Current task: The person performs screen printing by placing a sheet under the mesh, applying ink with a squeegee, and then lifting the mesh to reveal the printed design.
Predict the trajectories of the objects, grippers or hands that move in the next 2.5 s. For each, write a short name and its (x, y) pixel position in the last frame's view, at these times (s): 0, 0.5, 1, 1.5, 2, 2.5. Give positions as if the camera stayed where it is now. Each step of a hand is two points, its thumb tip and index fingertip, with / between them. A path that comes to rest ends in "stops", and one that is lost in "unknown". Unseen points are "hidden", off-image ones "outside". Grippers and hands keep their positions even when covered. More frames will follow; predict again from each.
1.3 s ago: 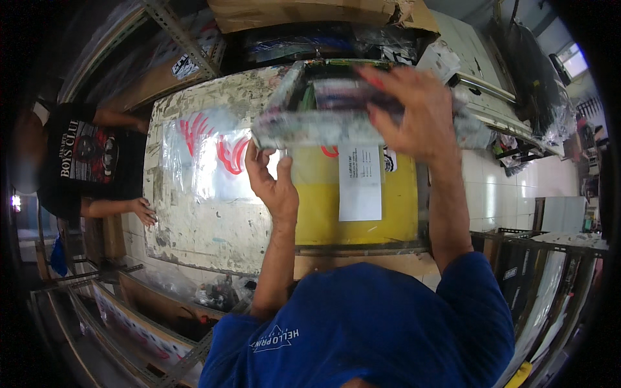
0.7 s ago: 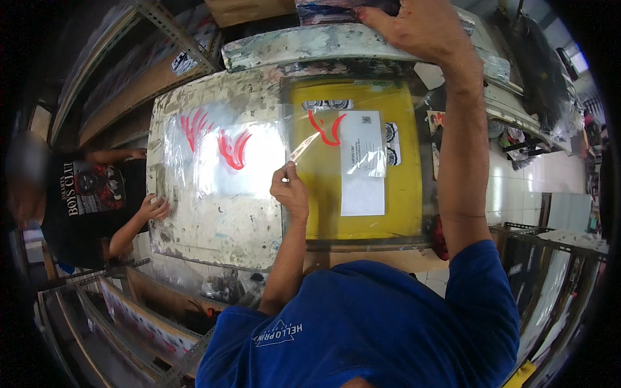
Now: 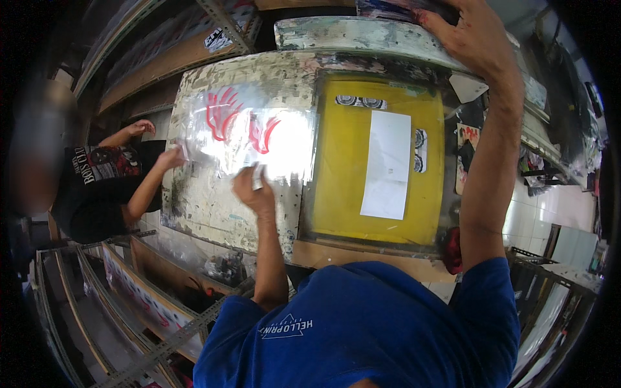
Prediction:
paint-stained screen printing frame: (398, 41) (400, 39) (399, 38) (400, 38) (400, 41) (394, 120)
ink-stained squeegee: (403, 10) (405, 7) (401, 5) (401, 6) (398, 8) (388, 137)
clear plastic sheet with red print: hidden (286, 141) (350, 148) (360, 140) (361, 141) hidden
left hand: (258, 170)/(250, 164) (306, 163)/(301, 156) (375, 173)/(373, 150) (388, 165)/(386, 142) (392, 164)/(391, 140) (343, 174)/(312, 144)
right hand: (421, 13)/outside (429, 12)/outside (423, 9)/outside (422, 10)/outside (422, 14)/outside (406, 144)/(400, 116)

